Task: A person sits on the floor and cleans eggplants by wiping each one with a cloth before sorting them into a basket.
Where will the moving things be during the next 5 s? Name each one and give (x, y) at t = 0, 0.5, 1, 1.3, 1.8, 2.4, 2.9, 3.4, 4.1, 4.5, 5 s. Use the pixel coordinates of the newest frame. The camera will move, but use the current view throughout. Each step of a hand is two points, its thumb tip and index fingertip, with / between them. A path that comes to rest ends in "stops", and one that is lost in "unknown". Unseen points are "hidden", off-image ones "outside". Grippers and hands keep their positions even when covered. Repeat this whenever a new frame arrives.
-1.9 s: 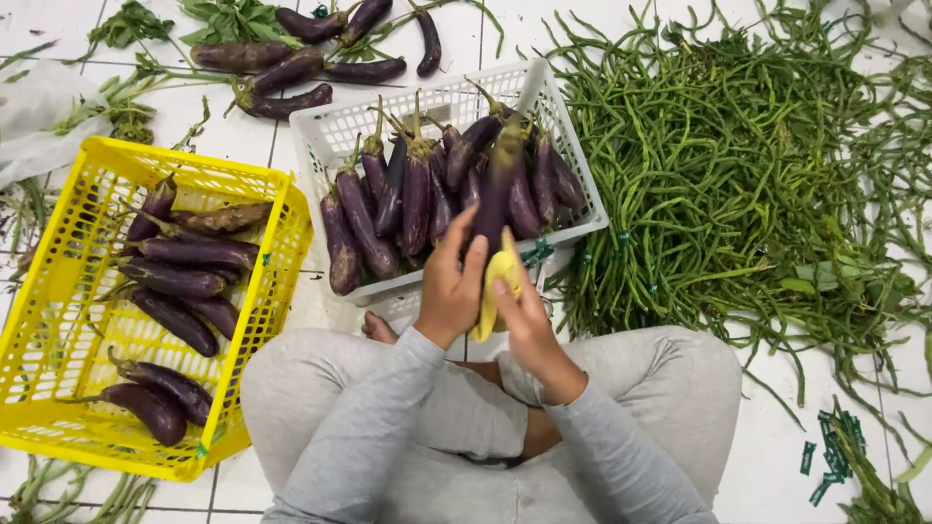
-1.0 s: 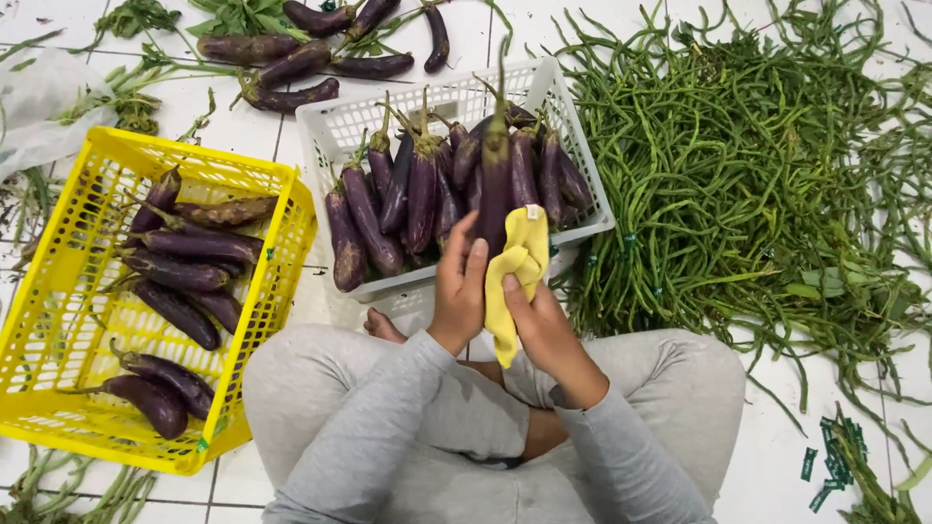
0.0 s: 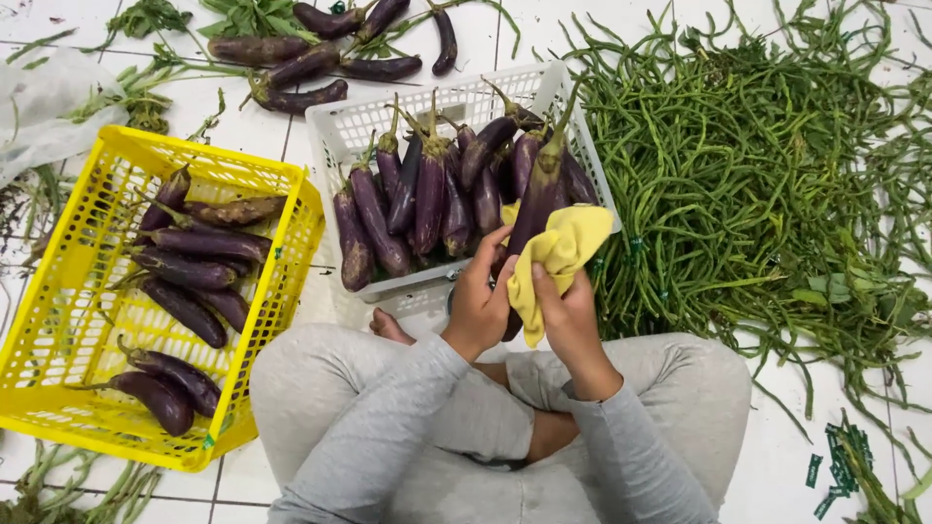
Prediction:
long purple eggplant: (532, 226) (528, 225) (543, 237) (543, 236) (553, 248) (546, 243) (541, 240) (535, 231) (552, 260) (494, 222) (527, 231)
yellow cloth: (556, 259) (566, 272) (570, 258) (570, 261) (590, 273) (584, 275) (572, 260) (547, 277) (588, 248) (514, 286) (537, 281)
left hand: (507, 258)/(515, 225) (505, 255)/(512, 229) (521, 263)/(529, 233) (523, 264)/(529, 234) (529, 267)/(546, 247) (526, 262)/(537, 235) (525, 265)/(531, 234) (521, 268)/(527, 229) (540, 277)/(546, 241) (475, 238)/(482, 211) (514, 254)/(520, 222)
right hand: (535, 275)/(542, 248) (540, 275)/(569, 238) (540, 264)/(580, 229) (538, 264)/(579, 228) (546, 278)/(584, 246) (565, 300)/(577, 249) (585, 257)/(639, 233) (536, 277)/(566, 241) (587, 246)/(619, 224) (504, 292)/(528, 266) (526, 277)/(550, 255)

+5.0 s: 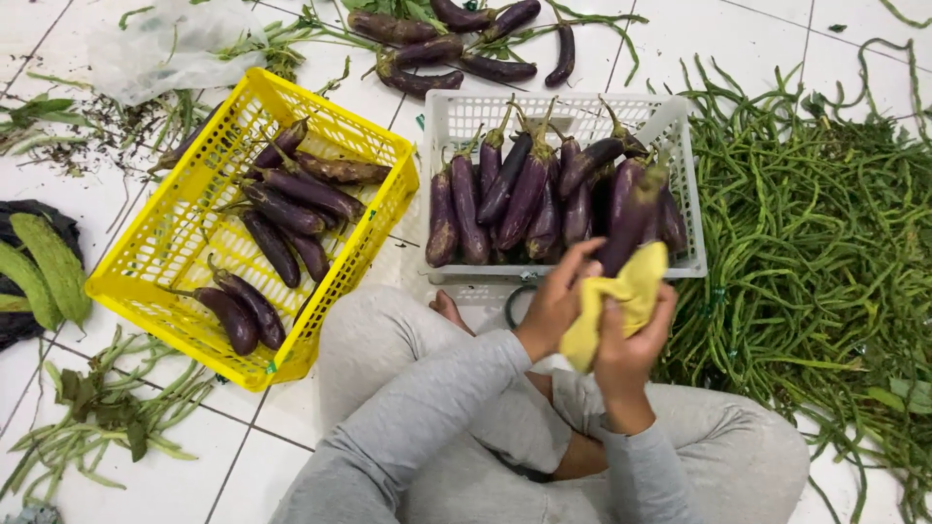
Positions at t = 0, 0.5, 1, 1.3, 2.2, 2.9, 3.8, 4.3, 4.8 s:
long purple eggplant: (616, 250) (638, 294) (586, 222) (589, 289) (598, 358) (575, 293) (587, 354) (583, 329) (542, 221)
yellow cloth: (615, 301) (676, 292) (655, 282) (690, 290) (663, 296) (677, 283) (643, 286) (630, 294) (597, 296)
left hand: (598, 269)/(610, 241) (618, 304)/(637, 282) (626, 289)/(578, 214) (643, 329)/(638, 287) (645, 376)/(673, 310) (635, 317)/(654, 270) (628, 357)/(643, 298) (617, 323)/(639, 300) (581, 244)/(577, 235)
right hand: (604, 295)/(634, 280) (670, 288)/(707, 273) (656, 294)/(683, 277) (696, 297)/(702, 280) (704, 297)/(714, 281) (698, 307)/(713, 289) (701, 299)/(716, 280) (638, 288)/(662, 265) (599, 288)/(603, 267)

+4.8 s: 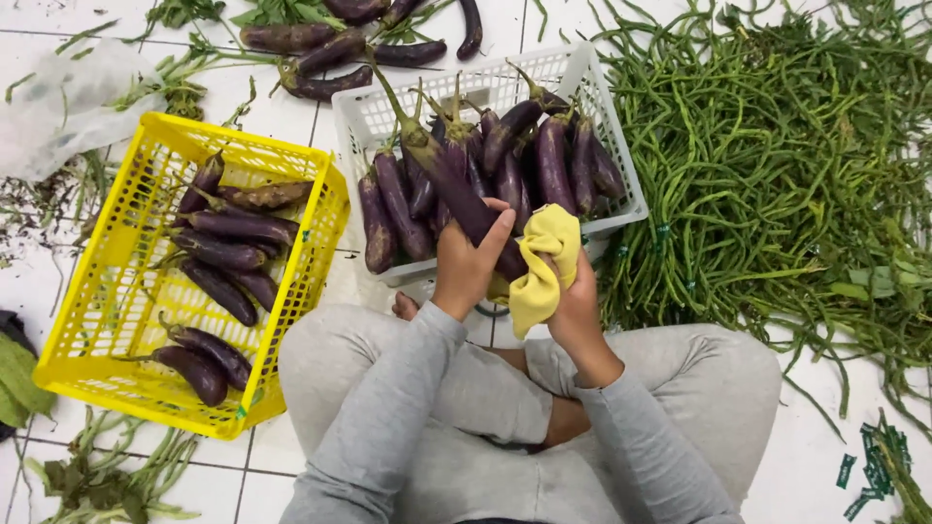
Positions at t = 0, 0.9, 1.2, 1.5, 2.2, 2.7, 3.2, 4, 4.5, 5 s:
long purple eggplant: (466, 204) (520, 215) (562, 236) (557, 237) (572, 244) (574, 238) (487, 212) (502, 210) (541, 210) (518, 227)
yellow cloth: (543, 263) (535, 268) (584, 256) (578, 256) (589, 259) (590, 253) (515, 281) (525, 277) (544, 271) (571, 265)
left hand: (509, 218)/(506, 209) (498, 224)/(508, 194) (536, 250)/(552, 222) (535, 266)/(545, 218) (544, 257)/(557, 220) (554, 256)/(560, 226) (464, 212)/(473, 187) (477, 214)/(485, 191) (519, 230)/(525, 202) (565, 265)/(536, 221)
right hand: (542, 256)/(543, 233) (518, 281)/(550, 237) (568, 252)/(622, 224) (558, 255)/(615, 226) (563, 258)/(627, 226) (579, 251)/(634, 223) (500, 291)/(523, 256) (512, 288)/(537, 259) (523, 276)/(582, 238) (569, 255)/(575, 235)

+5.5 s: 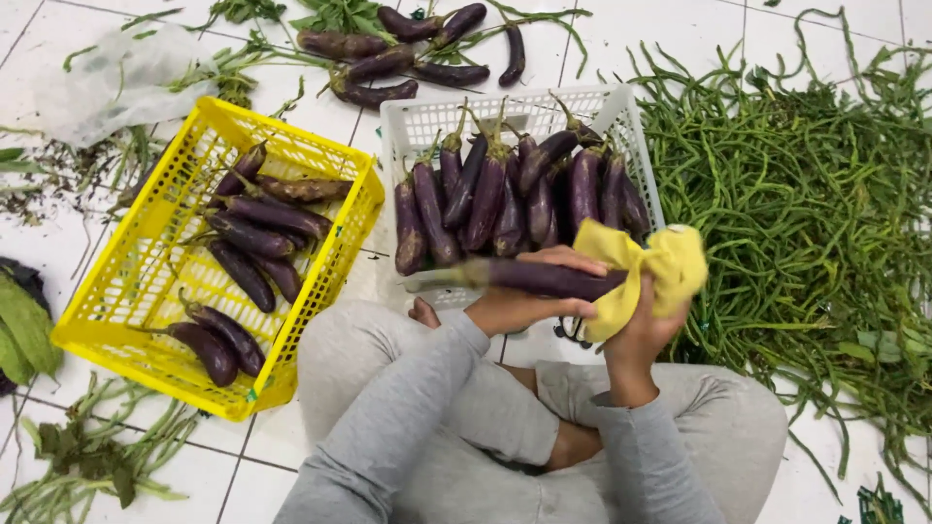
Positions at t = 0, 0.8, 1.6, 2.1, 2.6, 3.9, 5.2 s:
long purple eggplant: (546, 278) (547, 283) (528, 213) (510, 278) (500, 325) (533, 375) (551, 344)
yellow cloth: (645, 274) (633, 273) (583, 292) (621, 330) (871, 510) (536, 401) (527, 398)
left hand: (593, 314)/(600, 274) (599, 309)/(602, 272) (562, 244)/(551, 208) (504, 286)/(508, 252) (483, 341)/(494, 299) (503, 340)/(493, 306) (499, 302)/(487, 281)
right hand: (640, 270)/(668, 257) (634, 273)/(656, 260) (572, 285)/(591, 264) (654, 326)/(654, 308) outside (532, 434)/(556, 396) (551, 431)/(573, 375)

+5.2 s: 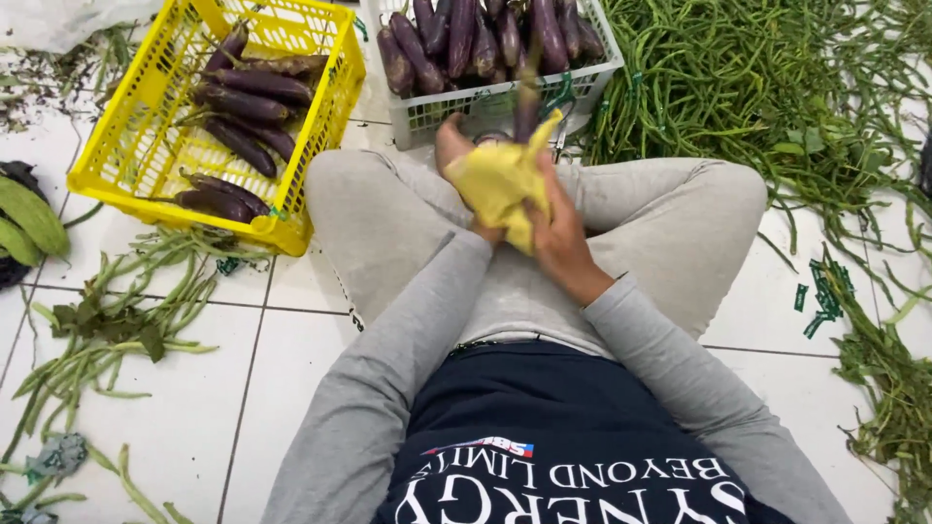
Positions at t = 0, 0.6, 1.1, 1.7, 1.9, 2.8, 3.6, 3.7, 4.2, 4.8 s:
long purple eggplant: (518, 153) (514, 166) (486, 152) (515, 153) (524, 163) (555, 190) (549, 187) (552, 184) (533, 176) (535, 176)
yellow cloth: (504, 180) (505, 174) (492, 191) (513, 182) (527, 174) (601, 155) (565, 135) (578, 137) (528, 159) (530, 150)
left hand: (472, 109)/(459, 108) (520, 154)/(521, 143) (497, 150)/(474, 131) (523, 176)/(520, 150) (541, 173)/(539, 149) (561, 185)/(563, 162) (552, 166)/(552, 152) (552, 173)/(554, 160) (515, 172)/(529, 167) (523, 170)/(535, 165)
right hand: (526, 200)/(538, 155) (518, 192)/(526, 167) (497, 225)/(499, 183) (520, 202)/(529, 175) (543, 186)/(528, 190) (567, 172)/(607, 149) (581, 162)/(592, 152) (601, 157)/(615, 145) (544, 183)/(553, 163) (551, 183)/(549, 163)

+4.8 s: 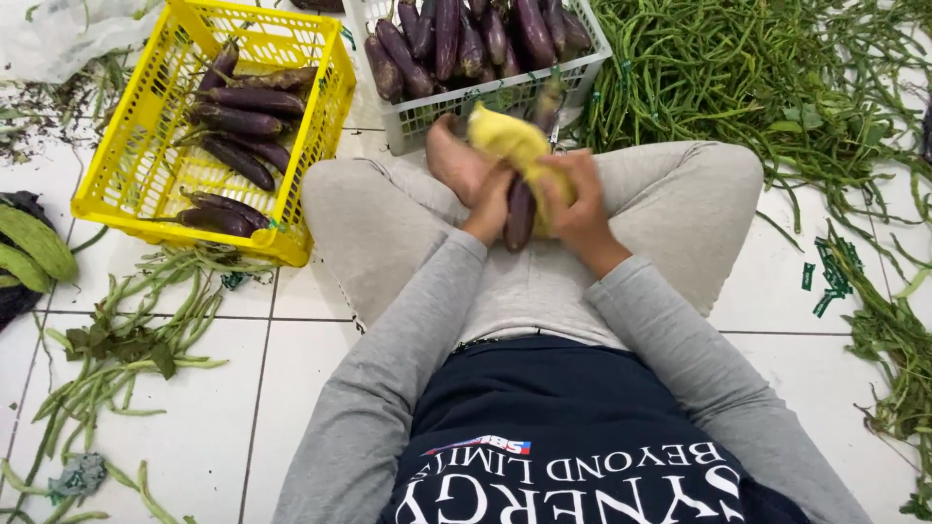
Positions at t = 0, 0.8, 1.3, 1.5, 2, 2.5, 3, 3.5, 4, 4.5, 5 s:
long purple eggplant: (527, 175) (545, 190) (519, 159) (545, 187) (514, 169) (518, 162) (546, 196) (552, 182) (556, 184) (539, 192) (500, 171)
yellow cloth: (517, 148) (564, 143) (497, 152) (567, 147) (494, 174) (496, 164) (559, 153) (576, 134) (582, 136) (531, 167) (487, 177)
left hand: (514, 170)/(526, 163) (532, 169)/(552, 187) (470, 118)/(446, 107) (541, 173)/(544, 168) (492, 151)/(499, 151) (512, 189)/(528, 188) (544, 185)/(548, 165) (541, 175)/(550, 163) (552, 176)/(556, 162) (533, 176)/(532, 174) (520, 171)/(525, 164)
right hand: (541, 180)/(537, 160) (566, 159)/(576, 146) (512, 203)/(516, 185) (567, 161)/(579, 144) (521, 209)/(520, 189) (520, 204)/(524, 191) (591, 152)/(596, 145) (591, 152)/(605, 149) (598, 151)/(606, 149) (542, 180)/(536, 147) (504, 235)/(487, 210)

